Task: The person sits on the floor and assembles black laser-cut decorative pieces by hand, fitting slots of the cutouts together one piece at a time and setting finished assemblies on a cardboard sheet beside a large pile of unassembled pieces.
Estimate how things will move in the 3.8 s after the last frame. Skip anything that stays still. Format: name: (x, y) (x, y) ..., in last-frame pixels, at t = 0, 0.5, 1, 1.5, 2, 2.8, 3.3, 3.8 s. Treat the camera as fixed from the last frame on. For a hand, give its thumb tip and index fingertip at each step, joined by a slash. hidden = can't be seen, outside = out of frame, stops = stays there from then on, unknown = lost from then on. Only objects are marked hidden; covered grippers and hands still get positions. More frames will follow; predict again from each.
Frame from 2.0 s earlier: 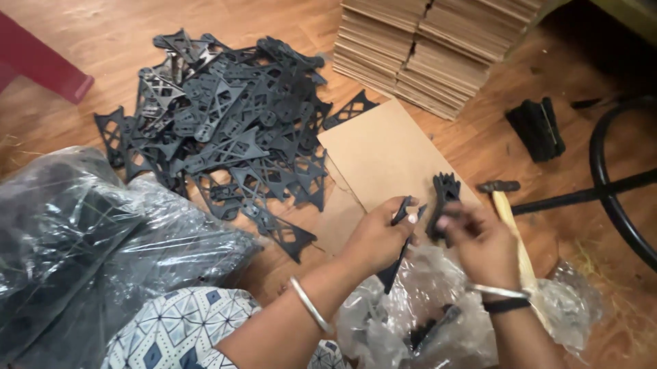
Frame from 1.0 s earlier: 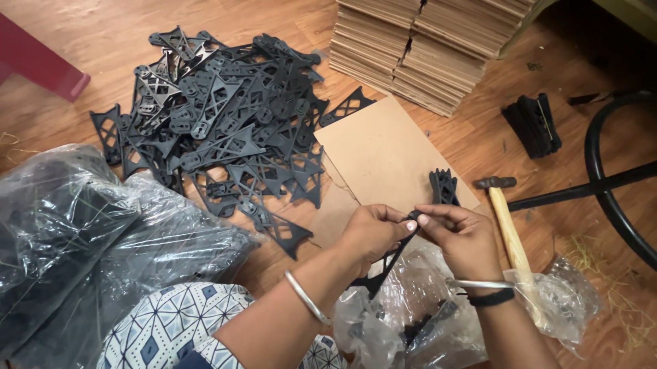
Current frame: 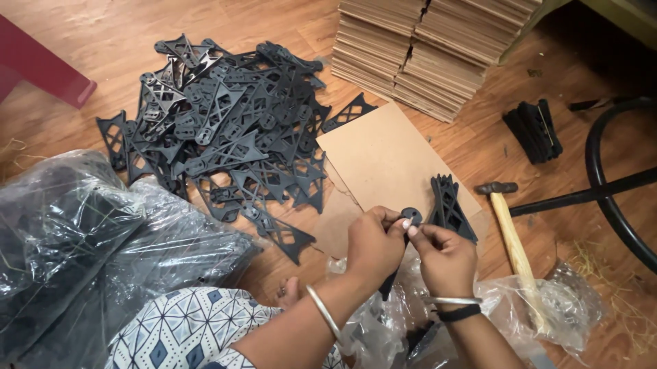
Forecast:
black lattice cutout piece: (395, 256) (379, 234) (363, 213) (347, 191) stops
black lattice cutout piece: hidden (436, 211) (374, 227) (370, 243) (379, 242) (388, 254) (390, 261) (388, 263)
left hand: (403, 221)/(401, 222) (288, 124)/(260, 149) (394, 187)/(393, 187) (391, 216)/(400, 202) (398, 217)/(404, 211) (407, 224)/(413, 220) (412, 241)/(420, 238) (419, 226)/(419, 232)
right hand: (412, 230)/(414, 233) (433, 235)/(464, 212) (396, 247)/(384, 241) (383, 298)/(386, 286) (387, 292)/(387, 287) (446, 218)/(444, 207) (437, 222)/(438, 195) (433, 222)/(431, 197)

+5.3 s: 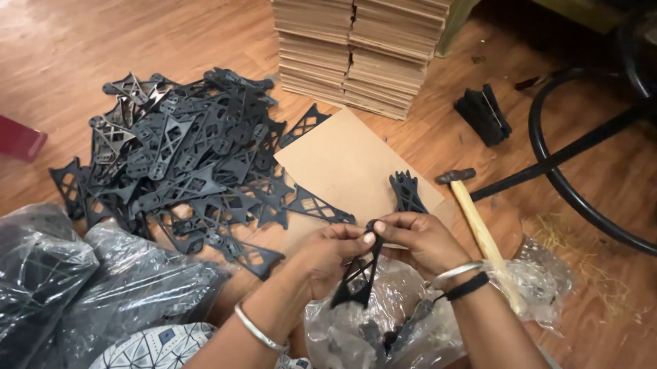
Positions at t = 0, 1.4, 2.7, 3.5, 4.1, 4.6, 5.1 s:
black lattice cutout piece: (360, 269) (367, 270) (366, 265) (366, 260) (269, 201) (188, 152) (188, 152)
left hand: (370, 238)/(367, 239) (375, 237)/(382, 234) (374, 244)/(364, 245) (372, 235)/(367, 234) (119, 123)/(98, 119) (288, 309)/(283, 314) (287, 318)/(279, 322)
right hand: (383, 228)/(374, 229) (395, 216)/(387, 215) (382, 230)/(390, 226) (377, 244)/(375, 237) (413, 218)/(427, 210) (399, 230)/(432, 203) (405, 229)/(438, 203)

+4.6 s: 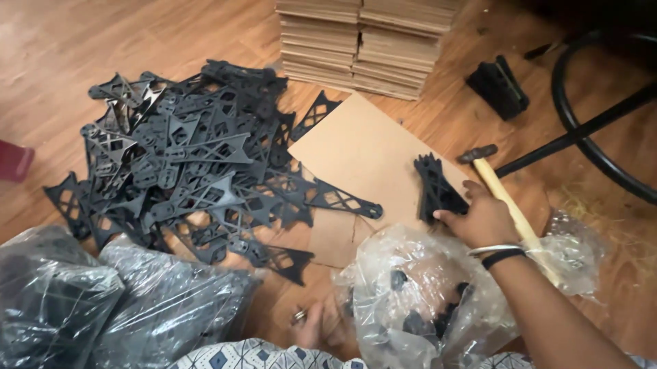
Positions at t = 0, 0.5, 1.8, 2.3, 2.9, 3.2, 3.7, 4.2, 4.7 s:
black lattice cutout piece: hidden hidden (402, 269) (411, 271) (405, 278) (410, 277) (418, 277) (413, 296) (427, 287)
small black connector: hidden hidden (443, 206) (419, 215) (417, 225) (414, 218) hidden hidden hidden
left hand: (317, 305)/(312, 310) (321, 316)/(312, 320) (394, 220)/(407, 227) (405, 226)/(421, 231) (415, 231)/(412, 235) (412, 226)/(408, 231) (422, 237)/(416, 235) (417, 243)/(410, 244) (427, 252)/(421, 252)
right hand: (437, 216)/(469, 183) (445, 215)/(476, 183) (445, 219)/(444, 200) (435, 209)/(420, 200) (427, 222)/(414, 213) (424, 216)/(415, 209) (437, 224)/(423, 218) (418, 232)/(423, 235) (423, 231)/(420, 230)

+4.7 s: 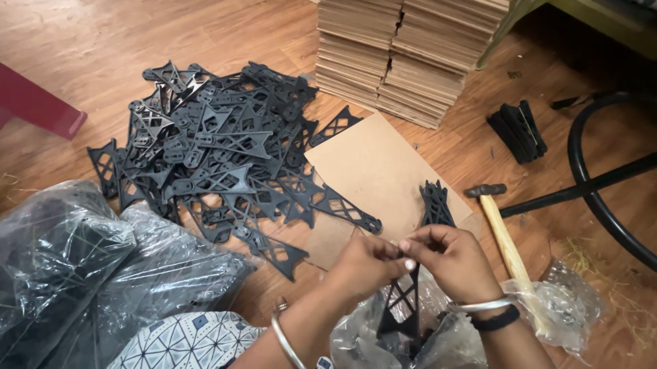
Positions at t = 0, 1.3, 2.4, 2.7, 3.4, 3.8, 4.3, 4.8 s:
black lattice cutout piece: (402, 295) (394, 275) hidden hidden hidden hidden hidden hidden
black lattice cutout piece: hidden hidden (366, 228) (362, 235) (383, 276) stops
small black connector: hidden hidden hidden hidden (433, 212) (408, 227) (410, 230) hidden
left hand: (408, 263)/(404, 263) (392, 237)/(379, 245) (363, 199)/(362, 206) (354, 190)/(364, 198) (380, 204)/(403, 233) (387, 212)/(414, 240) (398, 226)/(408, 241) (406, 246)/(405, 245)
right hand: (407, 243)/(406, 242) (412, 246)/(409, 244) (380, 266)/(388, 228) (387, 289)/(384, 283) (444, 217)/(440, 199) (420, 228)/(409, 215) (424, 231)/(410, 221) (417, 240)/(410, 233)

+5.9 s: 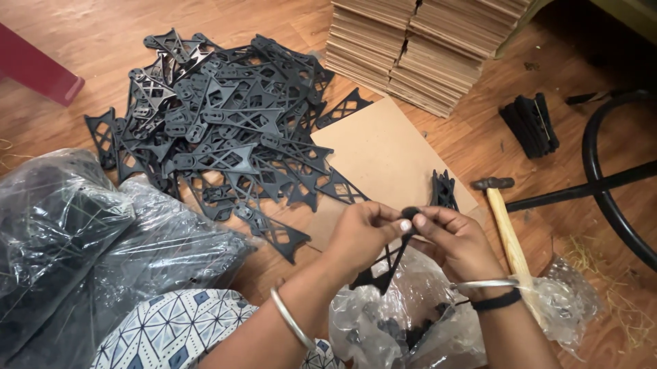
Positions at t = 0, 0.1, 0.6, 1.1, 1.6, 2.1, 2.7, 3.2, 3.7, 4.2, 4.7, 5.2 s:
black lattice cutout piece: hidden hidden hidden (434, 206) (370, 211) (374, 226) (387, 246) (382, 258) (378, 255) (383, 244) hidden hidden
black lattice cutout piece: hidden hidden hidden hidden hidden hidden hidden hidden hidden hidden (431, 204) (412, 198)
small black connector: hidden hidden hidden hidden hidden (395, 245) (418, 198) (406, 213) (403, 213) (400, 202) hidden hidden
left hand: (408, 226)/(402, 227) (403, 220)/(400, 220) (389, 216)/(383, 214) (351, 172)/(346, 182) (360, 184)/(367, 182) (372, 197)/(377, 189) (391, 214)/(396, 210) (399, 213)/(398, 215) (404, 219)/(396, 219) (390, 207)/(388, 204) (313, 154)/(302, 147) (382, 190)/(354, 190)
right hand: (423, 219)/(414, 215) (414, 227)/(408, 222) (403, 228)/(401, 222) (435, 227)/(470, 206) (393, 302)/(388, 285) (399, 250)/(411, 249) (428, 201)/(426, 182) (413, 214)/(405, 201) (410, 213)/(404, 202) (404, 214)/(396, 215) (421, 224)/(466, 207) (411, 228)/(435, 206)

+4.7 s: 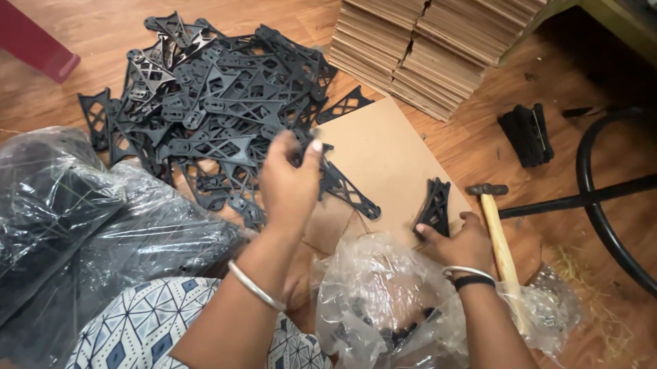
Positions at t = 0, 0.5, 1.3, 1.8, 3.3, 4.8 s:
black lattice cutout piece: (431, 210) (414, 204) (401, 219) (394, 236) (388, 271) (384, 281)
small black connector: hidden hidden hidden hidden (441, 234) (420, 233)
left hand: (318, 154)/(307, 146) (385, 194)/(356, 192) (404, 202)/(401, 194) (398, 212)/(400, 205) (413, 252)/(406, 241) (425, 243)/(410, 242)
right hand: (421, 230)/(466, 216) (412, 234)/(436, 213) (396, 347)/(397, 336) unknown

